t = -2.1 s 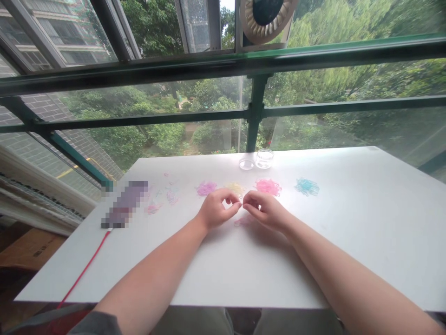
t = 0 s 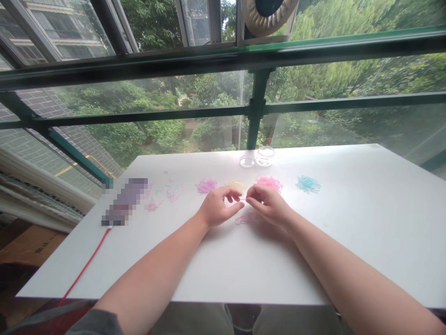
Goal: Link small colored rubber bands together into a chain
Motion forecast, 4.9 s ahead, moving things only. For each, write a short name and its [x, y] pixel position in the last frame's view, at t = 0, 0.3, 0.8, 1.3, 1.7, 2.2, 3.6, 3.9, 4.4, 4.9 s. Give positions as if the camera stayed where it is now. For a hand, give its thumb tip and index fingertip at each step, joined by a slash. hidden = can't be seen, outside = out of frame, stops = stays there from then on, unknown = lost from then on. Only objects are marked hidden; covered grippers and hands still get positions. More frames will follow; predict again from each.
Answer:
pink rubber band: [245, 200] [245, 200] [243, 199] [245, 200] [251, 200] [251, 210] [244, 202] stops
pale yellow rubber band: hidden [241, 200] [241, 200] [241, 201] [233, 192] [234, 190] hidden hidden hidden hidden
left hand: [242, 204]/[241, 198] [239, 202]/[239, 203] [240, 201]/[239, 202] [239, 203]/[239, 204] [231, 193]/[232, 194] [232, 192]/[234, 189] [241, 203]/[242, 205] [239, 204]/[243, 206] [240, 205]/[242, 206] [241, 204]/[243, 202]
right hand: [248, 201]/[250, 201] [249, 202]/[250, 202] [247, 203]/[246, 201] [249, 201]/[248, 200] [255, 202]/[254, 203] [256, 212]/[252, 213] [245, 204]/[246, 202] [244, 201]/[246, 205] [244, 204]/[248, 208] [246, 206]/[249, 208]

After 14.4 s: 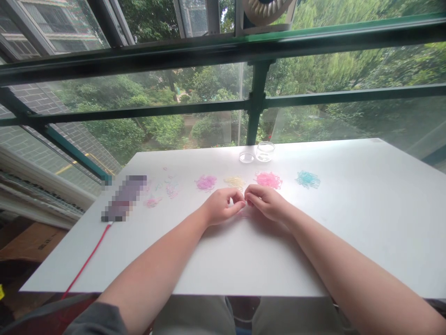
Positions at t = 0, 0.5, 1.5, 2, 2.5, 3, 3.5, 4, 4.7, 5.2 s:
pink rubber band: [245, 201] [243, 198] [244, 198] [246, 196] [245, 198] [247, 188] [244, 197] stops
left hand: [244, 205]/[243, 208] [241, 199]/[240, 203] [242, 200]/[241, 203] [242, 203]/[242, 205] [241, 203]/[241, 204] [235, 197]/[235, 199] [241, 198]/[240, 199] stops
right hand: [249, 197]/[250, 204] [248, 200]/[246, 201] [248, 200]/[248, 201] [249, 194]/[250, 195] [250, 195]/[250, 196] [256, 187]/[256, 188] [247, 198]/[247, 200] stops

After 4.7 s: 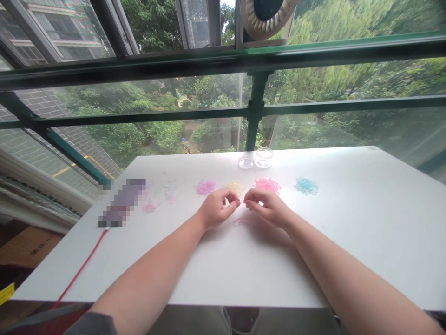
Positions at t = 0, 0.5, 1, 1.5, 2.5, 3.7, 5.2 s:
pink rubber band: [242, 203] [243, 203] [244, 206] [241, 207] [244, 201] [242, 199] [235, 196]
left hand: [238, 203]/[239, 204] [239, 203]/[238, 204] [241, 207]/[240, 205] [238, 208]/[237, 209] [238, 207]/[237, 209] [236, 201]/[235, 203] [225, 189]/[223, 193]

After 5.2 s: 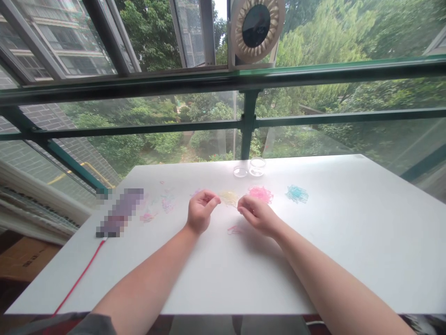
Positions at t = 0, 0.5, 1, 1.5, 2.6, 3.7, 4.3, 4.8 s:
pink rubber band: [229, 205] [236, 207] [240, 201] [259, 192] hidden hidden hidden hidden
left hand: [220, 199]/[218, 202] [231, 210]/[229, 202] [228, 207]/[228, 209] [224, 206]/[223, 207] [230, 221]/[230, 222] [231, 221]/[231, 223] [232, 223]/[233, 222] [231, 225]/[235, 224]
right hand: [242, 210]/[241, 213] [244, 209]/[244, 211] [252, 199]/[252, 203] [263, 192]/[262, 195] [268, 193]/[264, 188] [245, 226]/[240, 228] [241, 223]/[239, 224] [242, 221]/[240, 223]

